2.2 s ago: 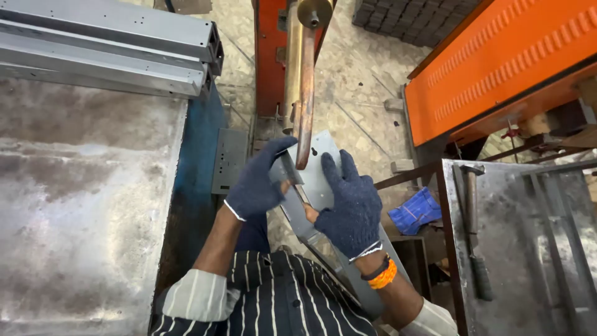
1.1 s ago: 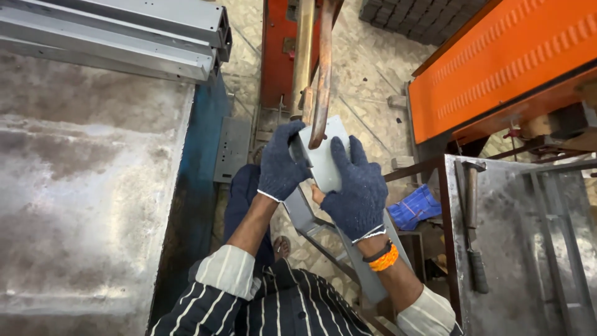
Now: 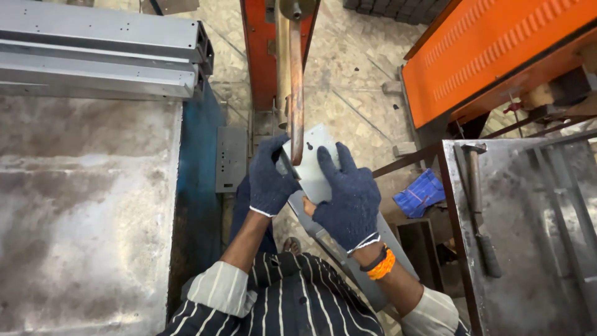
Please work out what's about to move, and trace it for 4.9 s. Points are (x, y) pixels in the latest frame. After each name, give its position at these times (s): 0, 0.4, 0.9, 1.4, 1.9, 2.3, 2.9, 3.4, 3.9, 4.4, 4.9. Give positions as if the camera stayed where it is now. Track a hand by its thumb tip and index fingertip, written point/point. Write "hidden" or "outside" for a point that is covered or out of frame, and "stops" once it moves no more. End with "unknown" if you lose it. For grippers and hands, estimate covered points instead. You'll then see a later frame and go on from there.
grey sheet-metal frame: (328, 215) (326, 215) (327, 214) (327, 208) (326, 204) (325, 202) (352, 189) (358, 187) (358, 186) (356, 191) (349, 194)
small flat metal strip: (287, 163) (287, 164) (288, 165) (285, 157) (290, 162) (295, 165) (300, 170) (305, 171) (302, 172) (300, 169) (297, 165)
left hand: (307, 170)/(286, 139) (304, 170)/(284, 140) (305, 175)/(286, 142) (307, 167)/(284, 133) (302, 156)/(282, 127) (299, 161)/(281, 131) (320, 175)/(285, 145) (322, 175)/(287, 148) (325, 177)/(286, 149) (319, 180)/(289, 146) (317, 177)/(289, 143)
right hand: (305, 202)/(321, 150) (306, 203)/(321, 149) (308, 203)/(322, 149) (301, 197)/(318, 143) (299, 189)/(318, 137) (304, 192)/(317, 137) (324, 190)/(319, 140) (337, 194)/(321, 140) (337, 193)/(323, 143) (331, 190)/(323, 141) (323, 192)/(324, 142)

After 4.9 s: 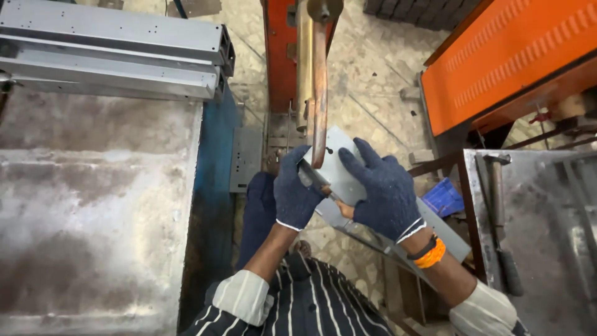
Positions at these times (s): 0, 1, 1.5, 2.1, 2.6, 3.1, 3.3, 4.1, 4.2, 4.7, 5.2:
grey sheet-metal frame: (366, 207) (346, 220) (338, 219) (362, 257) (397, 246) (404, 230) (403, 225) (375, 219) (378, 221) (375, 223) (372, 221)
hammer with wooden handle: (496, 189) (496, 189) (496, 189) (496, 189) (496, 189) (503, 180) (491, 175) (490, 192) (491, 198) (469, 205) (483, 217)
small flat metal strip: (312, 175) (310, 176) (311, 199) (313, 223) (356, 188) (382, 171) (382, 168) (349, 166) stops
left hand: (332, 187)/(304, 152) (328, 190)/(308, 150) (330, 194)/(313, 158) (302, 231)/(305, 210) (348, 198)/(351, 201) (379, 184)/(373, 187) (379, 182)/(375, 185) (345, 180)/(344, 182) (349, 181)/(349, 182) (345, 180)/(346, 183) (344, 179)/(344, 183)
right hand: (339, 205)/(342, 153) (333, 217)/(343, 158) (328, 215)/(352, 160) (347, 261)/(373, 203) (434, 285)/(488, 217) (487, 200)/(500, 186) (477, 196)/(492, 185) (490, 200)/(484, 200) (501, 212)/(487, 208) (475, 221)/(482, 198) (486, 233)/(490, 206)

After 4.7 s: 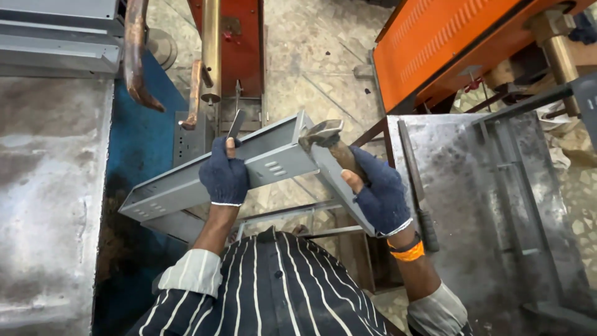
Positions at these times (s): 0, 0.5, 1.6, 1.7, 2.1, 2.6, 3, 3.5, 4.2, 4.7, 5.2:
grey sheet-metal frame: (266, 185) (263, 183) (256, 182) (257, 183) (260, 184) (260, 187) (268, 192) (276, 193) (296, 184) (279, 168) (239, 169)
hammer with wooden handle: (345, 159) (348, 167) (339, 183) (342, 184) (316, 214) (328, 182) (395, 163) (416, 149) (413, 156) stops
small flat metal strip: (236, 125) (235, 125) (227, 125) (228, 126) (229, 128) (234, 130) (232, 137) (243, 139) (299, 129) (254, 127) (285, 139)
left hand: (229, 140)/(235, 144) (228, 139)/(233, 145) (221, 138)/(227, 144) (221, 139)/(227, 145) (222, 142)/(228, 147) (227, 144)/(230, 150) (226, 150)/(231, 157) (238, 151)/(241, 158) (293, 139)/(291, 143) (244, 137)/(242, 143) (277, 148)/(270, 150)
right hand: (345, 173)/(354, 150) (345, 181)/(352, 155) (337, 197)/(348, 178) (341, 197)/(349, 178) (330, 227)/(319, 201) (336, 191)/(337, 168) (392, 162)/(395, 155) (411, 149)/(421, 139) (290, 147)/(297, 156) (327, 168)/(338, 163) (266, 177)/(272, 172)

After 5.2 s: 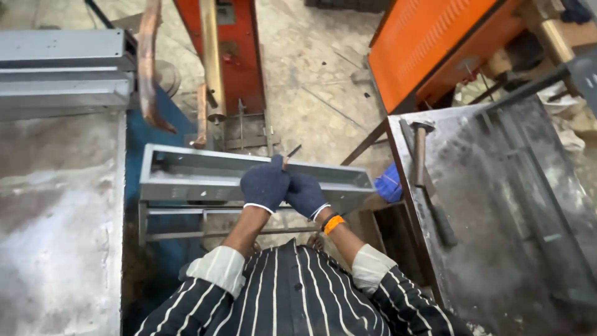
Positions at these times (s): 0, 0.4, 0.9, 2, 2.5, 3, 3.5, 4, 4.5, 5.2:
grey sheet-metal frame: (252, 187) (258, 199) (277, 202) (203, 251) (169, 208) (158, 188) (163, 180) (152, 191) (146, 194) (163, 189)
small flat metal strip: (292, 153) (245, 160) (190, 168) (177, 189) (134, 151) (128, 123) (128, 114) (163, 151) (169, 186) (218, 135)
left hand: (285, 163)/(279, 165) (248, 180)/(242, 166) (181, 177)/(183, 188) (170, 200)/(180, 223) (123, 164)/(142, 179) (119, 131)/(136, 149) (120, 126)/(141, 142) (143, 160)/(150, 158) (162, 190)/(159, 173) (165, 149)/(149, 127)
right hand: (278, 191)/(283, 187) (288, 205)/(293, 197) (311, 205)/(318, 197) (256, 201)/(250, 190) (197, 198)/(213, 136) (182, 177)/(198, 110) (184, 170)/(196, 111) (182, 171)/(205, 121) (169, 186)/(173, 174) (226, 149)/(217, 127)

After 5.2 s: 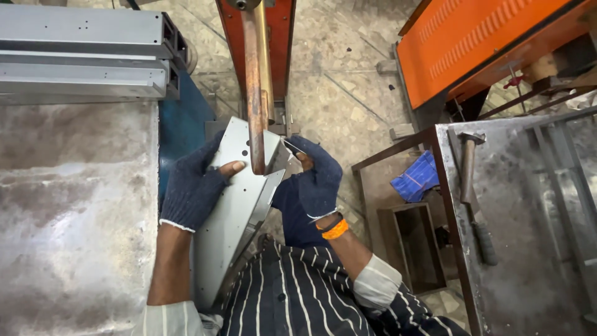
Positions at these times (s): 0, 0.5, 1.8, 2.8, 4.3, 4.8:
small flat metal strip: (294, 149) hidden (274, 168) (279, 171) (275, 180) (275, 170)
left hand: (244, 165)/(222, 136) (242, 157)/(223, 137) (239, 162)/(230, 143) (243, 167)/(230, 150) (246, 168)/(231, 151) (244, 162)/(228, 145)
right hand: (300, 164)/(295, 142) (283, 131)/(270, 128) (255, 177)/(273, 135) (278, 156)/(270, 137) (257, 176)/(274, 139) (256, 176)/(274, 135)

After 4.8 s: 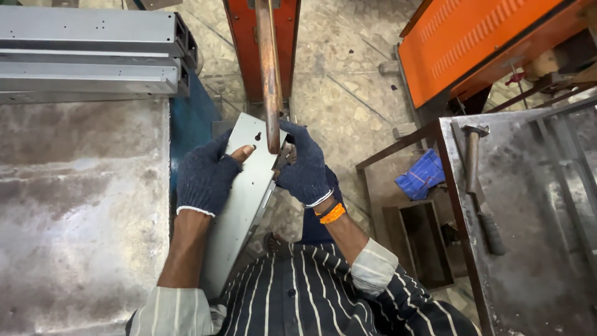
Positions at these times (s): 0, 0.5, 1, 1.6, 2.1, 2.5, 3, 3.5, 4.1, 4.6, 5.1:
grey sheet-metal frame: (243, 194) (241, 199) (240, 197) (231, 189) (210, 189) (215, 193) (227, 219) (285, 239) (350, 215) (363, 210) (360, 193)
hammer with wooden handle: (472, 159) (472, 159) (472, 159) (472, 159) (472, 159) (472, 159) (472, 159) (472, 159) (472, 159) (459, 144) (475, 172)
small flat metal strip: (282, 159) (283, 160) (286, 157) (286, 156) (273, 163) (275, 169) (291, 173) (306, 177) (362, 152) (350, 141) (344, 123)
left hand: (251, 151)/(236, 134) (250, 154)/(238, 137) (252, 151)/(245, 134) (252, 140)/(246, 128) (246, 132)/(233, 132) (246, 136)/(234, 137) (228, 146)/(226, 175) (315, 181)/(306, 164) (364, 155)/(353, 160) (364, 146)/(352, 162) (358, 128)/(350, 142)
right hand: (263, 166)/(281, 124) (266, 168)/(280, 128) (271, 165)/(283, 127) (277, 164)/(285, 121) (270, 179)/(284, 127) (281, 177)/(286, 134) (301, 161)/(297, 150) (325, 171)/(324, 163) (444, 178)/(454, 156) (447, 156)/(458, 153) (476, 165)/(461, 168)

